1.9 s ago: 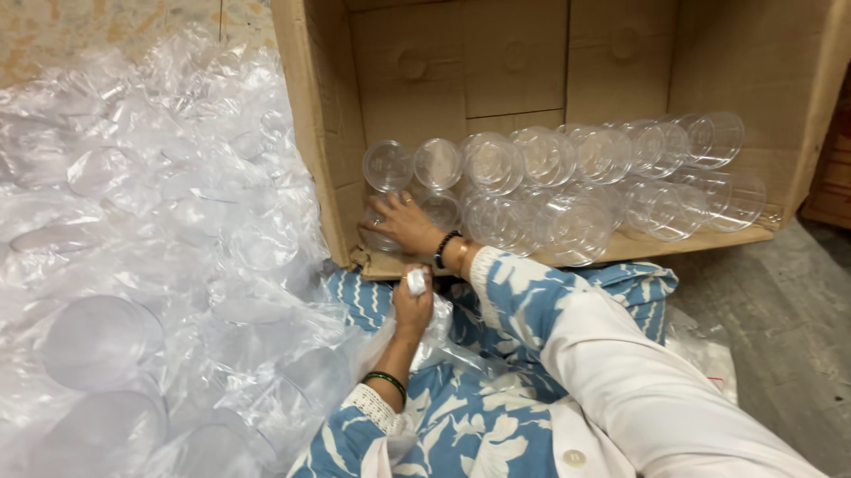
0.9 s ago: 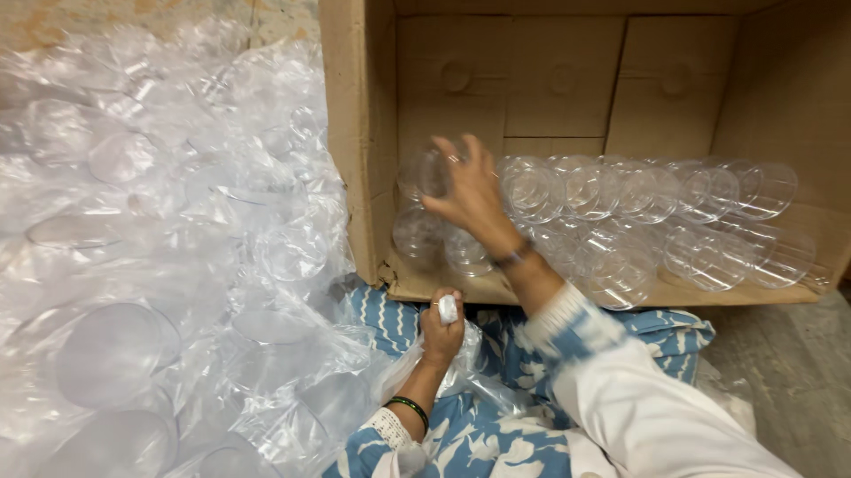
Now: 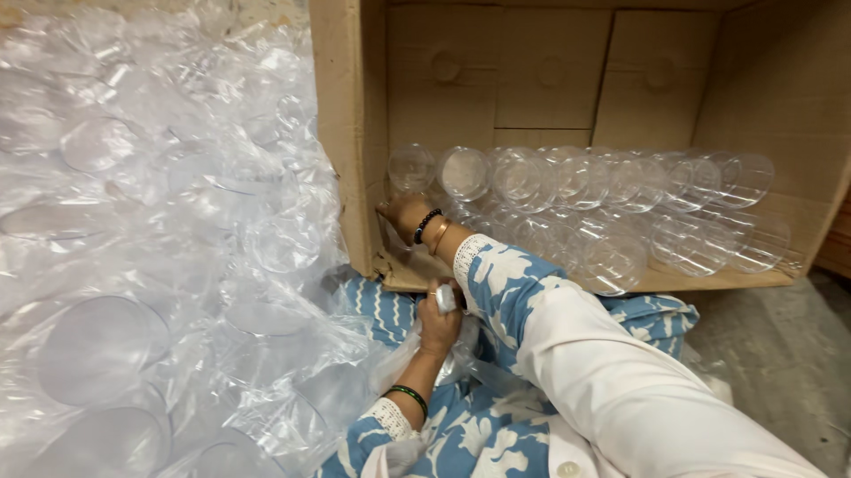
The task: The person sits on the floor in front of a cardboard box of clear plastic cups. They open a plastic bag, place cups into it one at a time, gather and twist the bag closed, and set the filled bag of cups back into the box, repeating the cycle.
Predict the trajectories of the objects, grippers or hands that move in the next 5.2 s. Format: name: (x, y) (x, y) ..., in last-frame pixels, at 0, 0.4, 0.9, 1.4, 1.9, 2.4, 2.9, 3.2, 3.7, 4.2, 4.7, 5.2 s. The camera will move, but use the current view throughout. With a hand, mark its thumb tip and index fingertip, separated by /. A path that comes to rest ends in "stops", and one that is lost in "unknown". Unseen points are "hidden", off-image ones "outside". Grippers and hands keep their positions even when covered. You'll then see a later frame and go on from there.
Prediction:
bunch of clear plastic bags: (448, 345) (459, 345) (463, 338) (457, 326) (462, 325) (461, 327) (462, 333) (463, 331) (460, 336) (460, 347) (417, 299) (419, 300)
clear plastic cup: hidden hidden hidden (412, 212) (412, 212) (412, 212) (412, 212) (411, 212) (408, 218) (489, 193) (503, 204) (503, 204)
clear plastic cup: (406, 228) (453, 188) hidden hidden hidden hidden hidden hidden hidden hidden hidden hidden
clear plastic cup: hidden hidden hidden (409, 175) (413, 165) (413, 171) (466, 173) hidden hidden hidden hidden hidden
left hand: (453, 293)/(452, 281) (461, 286)/(459, 287) (465, 284)/(462, 284) (457, 277)/(456, 277) (463, 276)/(462, 277) (461, 276)/(461, 277) (464, 277)/(462, 279) (462, 278)/(462, 277) (460, 286)/(459, 281) (462, 290)/(458, 290) (421, 235)/(417, 226) (458, 258)/(456, 257)
right hand: (414, 246)/(383, 210) (453, 218)/(449, 161) (440, 202)/(439, 160) (397, 179)/(385, 147) (400, 165)/(391, 133) (411, 183)/(387, 140) (478, 189)/(464, 143) (399, 209)/(389, 178) (401, 222)/(388, 188) (499, 190)/(501, 150) (724, 247)/(727, 245) (599, 289)/(654, 238)

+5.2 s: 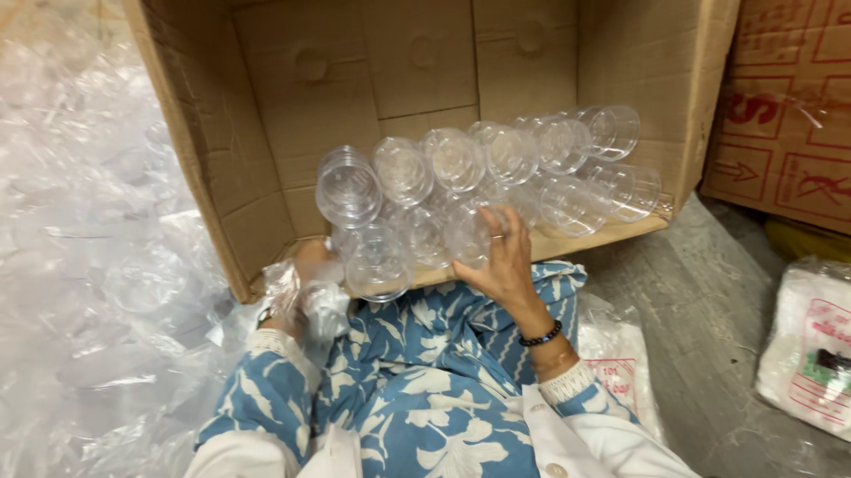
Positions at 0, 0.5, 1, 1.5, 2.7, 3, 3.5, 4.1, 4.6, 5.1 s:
clear plastic cup: (472, 236) (408, 184) (411, 182) (411, 182) (411, 182) (411, 182) (411, 182) (411, 182) (411, 182) hidden
clear plastic cup: hidden hidden hidden (553, 146) (553, 146) (550, 142) (484, 171) (487, 180) hidden hidden
clear plastic cup: hidden hidden hidden hidden hidden (603, 131) (603, 131) (579, 115) (513, 156) (509, 177)
left hand: (343, 253)/(343, 252) (336, 259)/(338, 258) (328, 256)/(329, 257) (329, 255)/(331, 256) (333, 251)/(334, 255) (332, 252)/(332, 256) (331, 246)/(329, 253) (334, 246)/(336, 248) (339, 244)/(339, 235) (333, 248)/(331, 233)
right hand: (451, 261)/(481, 203) (430, 188)/(458, 150) (542, 231)/(565, 176) (544, 206)/(578, 181) (557, 169)/(582, 121) (536, 177)/(542, 114) (473, 183)/(499, 127) (565, 151)/(587, 92) (500, 171)/(532, 127) (568, 152)/(575, 97)

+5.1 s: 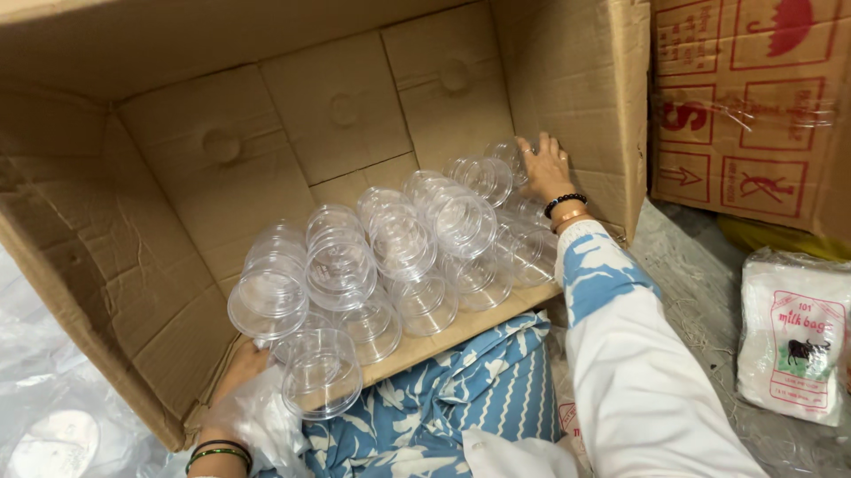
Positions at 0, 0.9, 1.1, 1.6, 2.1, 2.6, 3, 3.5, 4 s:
bunch of clear plastic bags: (263, 418) (263, 411) (262, 405) (262, 403) (266, 408) (266, 414) (271, 419) (305, 397) (298, 389)
clear plastic cup: (267, 304) (267, 304) (267, 304) (267, 304) (267, 304) (267, 304) (267, 304) (192, 359) (220, 362)
clear plastic cup: hidden hidden (500, 156) (504, 158) (496, 175) (491, 177) (514, 167) (449, 234) (373, 267)
left hand: (286, 345)/(282, 324) (276, 342)/(268, 315) (276, 343)/(268, 314) (278, 336)/(268, 311) (275, 336)/(270, 321) (281, 331)/(278, 320) (282, 338)/(283, 329) (276, 329)/(281, 319) (233, 318)/(238, 305)
right hand: (522, 191)/(519, 134) (517, 151)/(501, 121) (497, 157)/(489, 137) (508, 160)/(500, 132) (502, 185)/(511, 146) (465, 165)/(497, 139) (495, 184)/(523, 141) (434, 271)/(458, 234) (340, 337)/(344, 302)

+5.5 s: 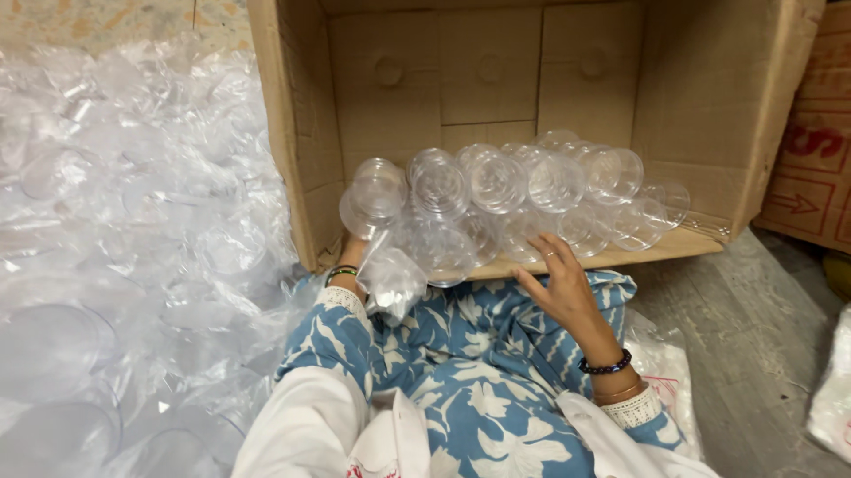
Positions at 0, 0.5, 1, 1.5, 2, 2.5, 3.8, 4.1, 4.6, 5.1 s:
bunch of clear plastic bags: (390, 276) (378, 297) (374, 293) (398, 280) (400, 306) (447, 365) (457, 383) (461, 384) (413, 327) (410, 353)
clear plastic bag: hidden hidden hidden hidden hidden hidden hidden (488, 381) (456, 314) (449, 336)
clear plastic cup: (443, 255) (443, 255) (443, 255) (443, 255) (443, 255) (443, 255) (443, 255) (443, 255) (440, 249) (434, 301)
clear plastic cup: (371, 206) (394, 207) (382, 208) (377, 217) (374, 225) (371, 231) stops
left hand: (385, 209)/(357, 190) (384, 227)/(358, 196) (377, 228)/(362, 193) (387, 214)/(379, 188) (371, 229)/(363, 213) (455, 312)/(445, 289) (459, 332)/(457, 339) (459, 338)/(467, 343) (400, 245)/(401, 240) (393, 285)/(412, 280)
right hand: (515, 272)/(530, 239) (511, 298)/(519, 268) (369, 239)/(348, 168) (528, 258)/(571, 195) (488, 285)/(522, 227) (515, 288)/(506, 277) (496, 325)/(489, 325) (501, 317)/(499, 322) (472, 249)/(476, 247) (469, 286)/(468, 285)

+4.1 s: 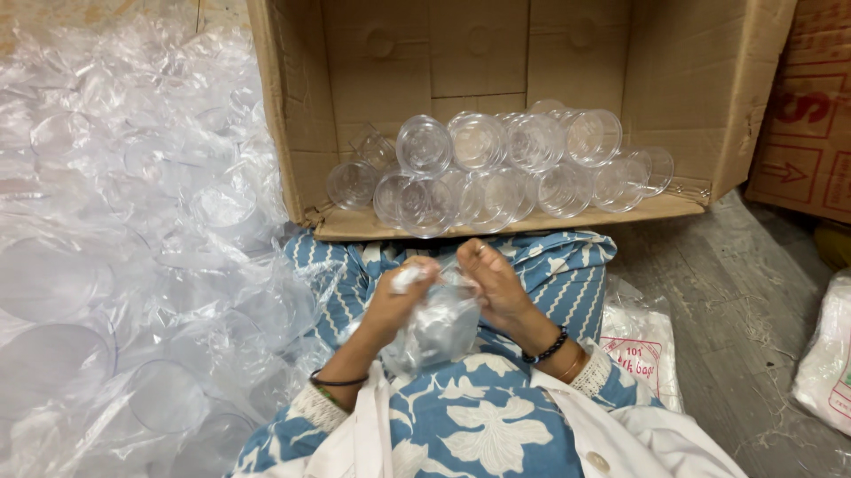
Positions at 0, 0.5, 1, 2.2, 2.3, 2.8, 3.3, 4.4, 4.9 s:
bunch of clear plastic bags: (428, 316) (394, 281) (388, 301) (190, 202) (284, 207) (400, 269) (412, 280) (428, 294) (431, 300)
clear plastic bag: (449, 305) (432, 262) (422, 279) (116, 141) (104, 123) hidden hidden hidden hidden
clear plastic cup: (425, 207) (419, 202) (410, 249) (109, 131) (99, 116) hidden hidden hidden hidden
left hand: (427, 273)/(435, 279) (382, 201)/(383, 198) (372, 236)/(391, 232) (148, 153)/(165, 155) (247, 178)/(265, 171) (390, 228)/(385, 222) (420, 245)/(412, 231) (436, 260)/(438, 262) (446, 261)/(443, 276)
right hand: (467, 253)/(466, 260) (447, 200)/(452, 198) (446, 237)/(444, 236) (458, 228)/(458, 226) (434, 234)/(436, 216) (422, 258)/(415, 236) (454, 241)/(455, 237) (479, 255)/(477, 261) (479, 252)/(476, 259)

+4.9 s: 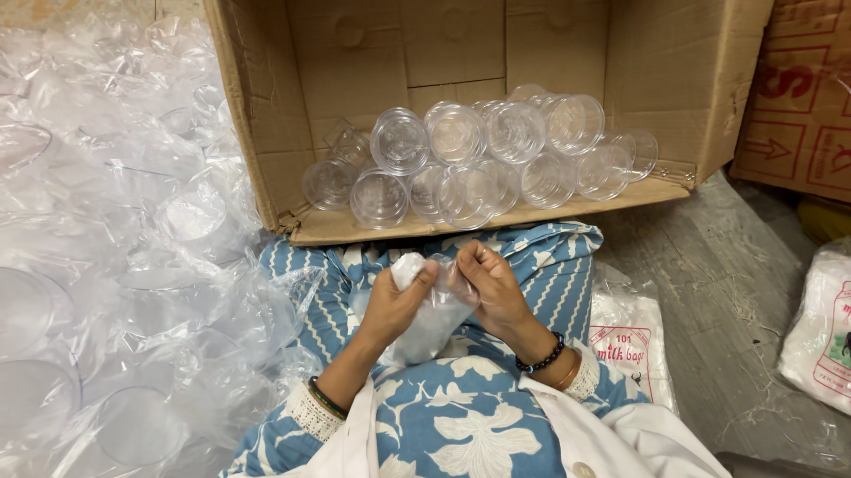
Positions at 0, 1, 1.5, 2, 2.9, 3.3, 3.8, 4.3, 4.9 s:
bunch of clear plastic bags: (419, 308) (409, 286) (398, 293) outside (381, 278) (393, 297) (378, 302) (358, 226) (333, 268)
clear plastic bag: (449, 295) (467, 230) (417, 300) (52, 233) (138, 209) stops
clear plastic bag: hidden hidden hidden hidden hidden (420, 285) (419, 294) (389, 169) (377, 251)
clear plastic cup: (467, 198) (474, 216) (425, 289) (108, 235) (153, 209) stops
clear plastic cup: (399, 141) (399, 141) (399, 141) (399, 141) (399, 141) (399, 141) (399, 141) (394, 142) (381, 229)
left hand: (432, 267)/(431, 282) (427, 182)/(424, 179) (406, 236)/(417, 232) outside (396, 249)/(387, 239) (408, 259)/(402, 257) (379, 257)/(389, 261) (366, 126)/(368, 126) (363, 206)/(371, 206)
right hand: (467, 255)/(464, 262) (494, 180)/(494, 189) (446, 241)/(429, 245) (448, 246)/(445, 249) (424, 258)/(422, 224) (435, 251)/(428, 253) (452, 236)/(452, 236) (420, 132)/(429, 134) (414, 182)/(414, 186)

